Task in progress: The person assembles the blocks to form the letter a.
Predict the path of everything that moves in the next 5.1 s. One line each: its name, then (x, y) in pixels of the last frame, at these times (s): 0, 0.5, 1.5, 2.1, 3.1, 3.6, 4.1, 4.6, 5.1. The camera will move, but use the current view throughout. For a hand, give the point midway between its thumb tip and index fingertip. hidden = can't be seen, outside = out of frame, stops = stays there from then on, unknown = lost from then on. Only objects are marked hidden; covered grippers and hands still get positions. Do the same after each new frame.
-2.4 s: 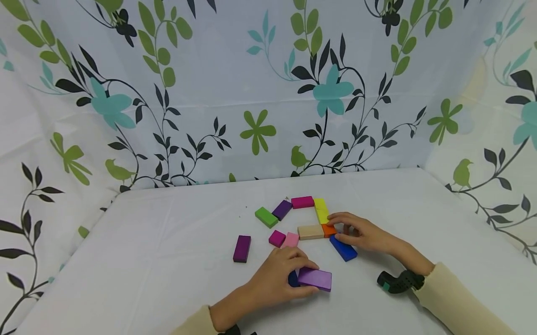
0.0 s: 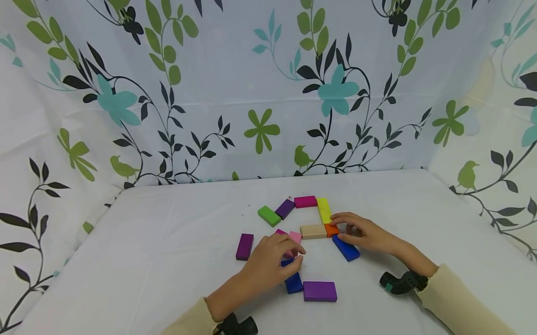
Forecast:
green block: (269, 216) (269, 216) (272, 218) (269, 222) (268, 221) (276, 225) (284, 230) (293, 237) (304, 244)
left hand: (299, 256) (290, 242) (269, 219) (267, 221) (266, 222) (274, 225) (282, 230) (292, 236) (303, 244)

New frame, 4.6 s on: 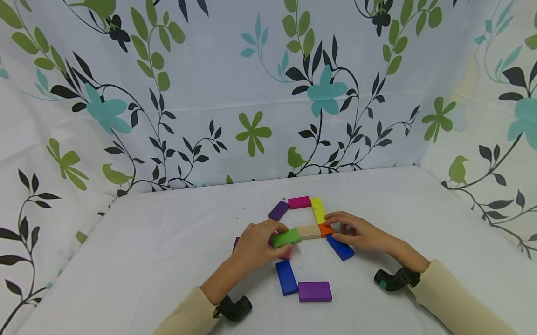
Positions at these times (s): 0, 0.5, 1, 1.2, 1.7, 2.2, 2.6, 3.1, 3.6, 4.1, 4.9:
green block: (286, 238) (297, 245) (308, 254) (315, 258) (331, 266) (342, 275) (348, 282) (347, 286) stops
left hand: (285, 237) (295, 245) (307, 254) (313, 258) (329, 266) (340, 274) (347, 282) (344, 285) (343, 287) (340, 276) (307, 246)

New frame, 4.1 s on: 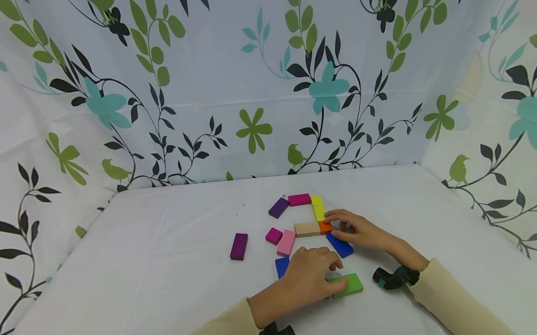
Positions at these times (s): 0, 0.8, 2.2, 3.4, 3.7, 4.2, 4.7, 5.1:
small magenta square block: (274, 235) (274, 235) (274, 235) (272, 236) (273, 234) (284, 236) (298, 241) (310, 244)
left hand: (340, 274) (307, 244) (273, 234) (270, 236) (271, 234) (281, 236) (296, 242) (308, 244)

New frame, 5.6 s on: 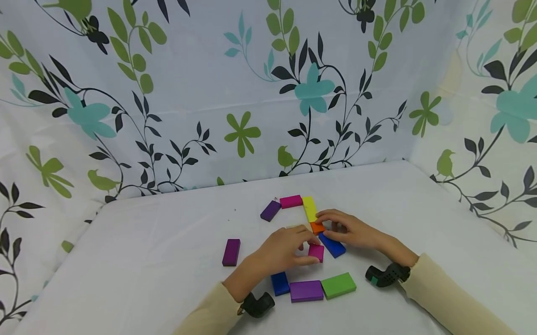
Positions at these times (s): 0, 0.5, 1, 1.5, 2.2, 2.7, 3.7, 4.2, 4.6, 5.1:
small magenta square block: (316, 253) (329, 261) (338, 263) (345, 263) stops
left hand: (314, 253) (327, 260) (336, 262) (343, 262) (342, 265) (338, 260) (325, 268) (322, 290) (321, 291) (298, 262)

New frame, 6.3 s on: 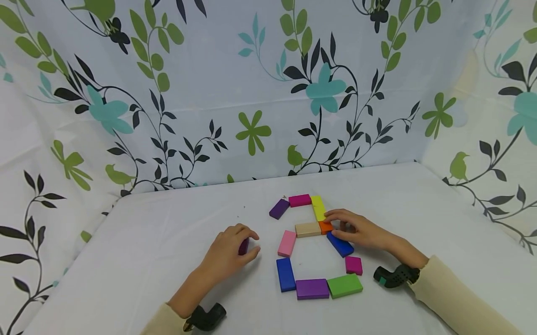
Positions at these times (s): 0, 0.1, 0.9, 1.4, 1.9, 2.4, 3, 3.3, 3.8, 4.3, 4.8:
dark plum block: (243, 247) (243, 247) (241, 247) (244, 246) (253, 244) (263, 242) (280, 243) (288, 246) (306, 255) (325, 263) (339, 273)
left hand: (254, 244) (251, 243) (241, 248) (245, 247) (254, 245) (264, 243) (281, 245) (290, 248) (308, 256) (327, 264) (341, 274)

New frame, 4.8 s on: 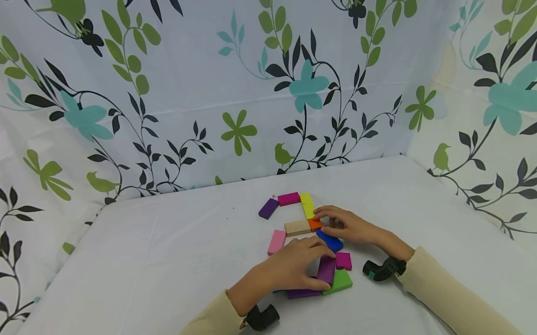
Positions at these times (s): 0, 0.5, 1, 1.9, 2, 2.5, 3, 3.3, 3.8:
dark plum block: (326, 270) (339, 274) stops
left hand: (329, 271) (339, 274) (342, 279) (307, 254) (300, 249) (280, 239) (277, 240) stops
right hand: (313, 224) (313, 224) (313, 225) (313, 225) (313, 225) (312, 225) (313, 224) (315, 223) (319, 234)

